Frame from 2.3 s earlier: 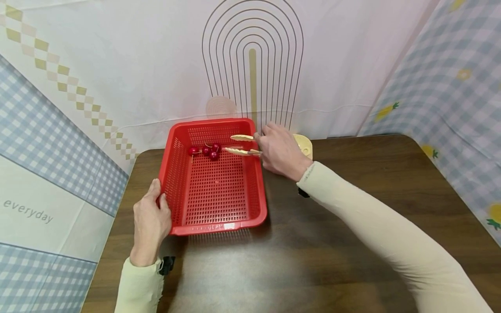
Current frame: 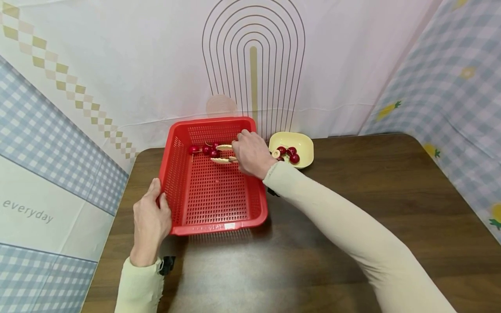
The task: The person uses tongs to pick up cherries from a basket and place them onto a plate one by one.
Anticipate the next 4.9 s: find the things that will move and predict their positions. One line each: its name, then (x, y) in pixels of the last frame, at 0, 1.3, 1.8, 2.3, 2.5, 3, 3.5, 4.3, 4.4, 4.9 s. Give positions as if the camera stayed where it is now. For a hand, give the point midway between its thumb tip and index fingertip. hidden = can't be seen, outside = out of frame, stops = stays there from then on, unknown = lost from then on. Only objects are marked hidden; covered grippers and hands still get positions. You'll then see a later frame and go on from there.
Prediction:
pale yellow tongs: (234, 158) (229, 159) (233, 157) (238, 156) (240, 156) (244, 154) (249, 152) (259, 151) (261, 151) (269, 150)
red cherry: (214, 153) (214, 153) (214, 154) (217, 151) (219, 150) (222, 149) (225, 147) (233, 143) (234, 143) (239, 141)
right hand: (244, 156) (240, 158) (243, 157) (247, 155) (247, 156) (250, 153) (256, 151) (267, 146) (268, 146) (276, 147)

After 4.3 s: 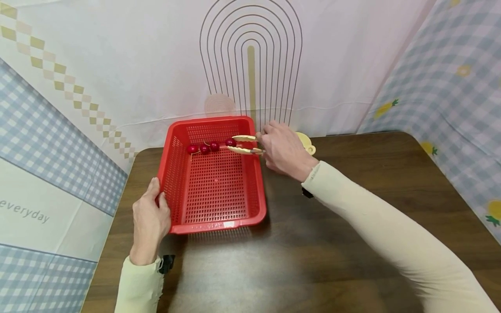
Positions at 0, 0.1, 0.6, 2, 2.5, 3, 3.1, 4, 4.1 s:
pale yellow tongs: (258, 150) (259, 150) (267, 149) (291, 149) (299, 151) (304, 154) (306, 155) (309, 159) (309, 158)
red cherry: (231, 143) (233, 142) (237, 140) (259, 137) (268, 140) (275, 143) (277, 144) stops
right hand: (265, 145) (266, 145) (274, 146) (297, 144) (305, 147) (310, 151) (312, 152) (317, 156) (317, 157)

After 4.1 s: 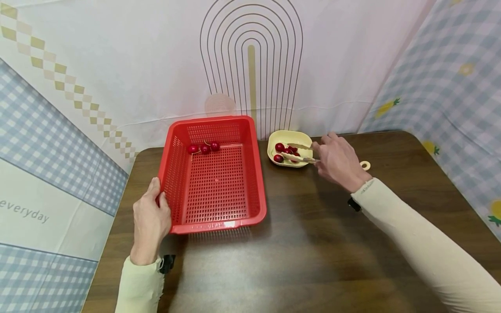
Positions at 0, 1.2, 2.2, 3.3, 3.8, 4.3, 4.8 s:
pale yellow tongs: (310, 158) (309, 154) (301, 145) (286, 142) (278, 140) (271, 140) (263, 141)
right hand: (318, 156) (317, 151) (308, 142) (293, 137) (284, 136) (277, 136) (269, 137)

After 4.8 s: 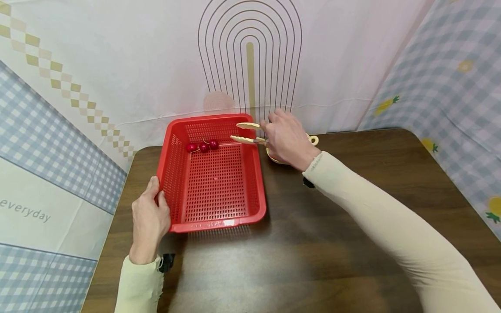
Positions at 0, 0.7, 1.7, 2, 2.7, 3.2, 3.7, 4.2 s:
pale yellow tongs: (262, 139) (254, 141) (246, 144) (243, 145) (237, 147) (234, 149) (231, 149) (230, 149)
right hand: (268, 135) (261, 135) (252, 139) (250, 143) (246, 144) (243, 142) (239, 142) (238, 142)

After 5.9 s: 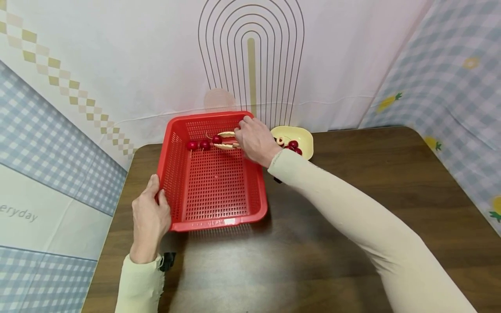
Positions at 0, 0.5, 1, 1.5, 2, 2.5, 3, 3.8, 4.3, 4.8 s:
pale yellow tongs: (236, 144) (239, 144) (245, 142) (253, 141) (263, 141) (269, 141) (275, 140) (290, 141) (301, 142) (306, 146)
red cherry: (217, 139) (218, 138) (221, 136) (228, 134) (234, 132) (238, 131) (242, 130) (254, 127) (265, 128) (273, 131)
right hand: (245, 138) (248, 137) (252, 137) (259, 133) (269, 136) (274, 137) (278, 137) (291, 137) (302, 139) (311, 143)

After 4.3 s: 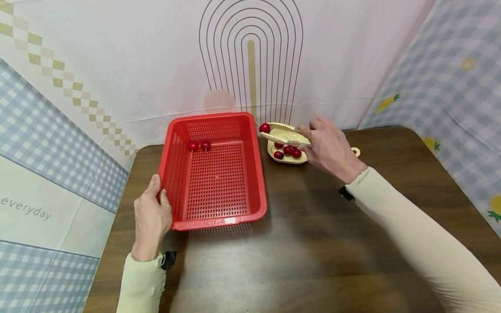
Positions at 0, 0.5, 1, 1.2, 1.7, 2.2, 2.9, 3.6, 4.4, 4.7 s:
pale yellow tongs: (300, 143) (306, 147) (308, 151) (308, 152) (309, 154) (308, 153) (303, 148) (298, 141) (285, 137) (279, 137)
red cherry: (265, 129) (273, 132) (279, 139) stops
right hand: (301, 140) (310, 144) (314, 148) (314, 149) (314, 150) (314, 149) (309, 145) (304, 136) (289, 132) (283, 133)

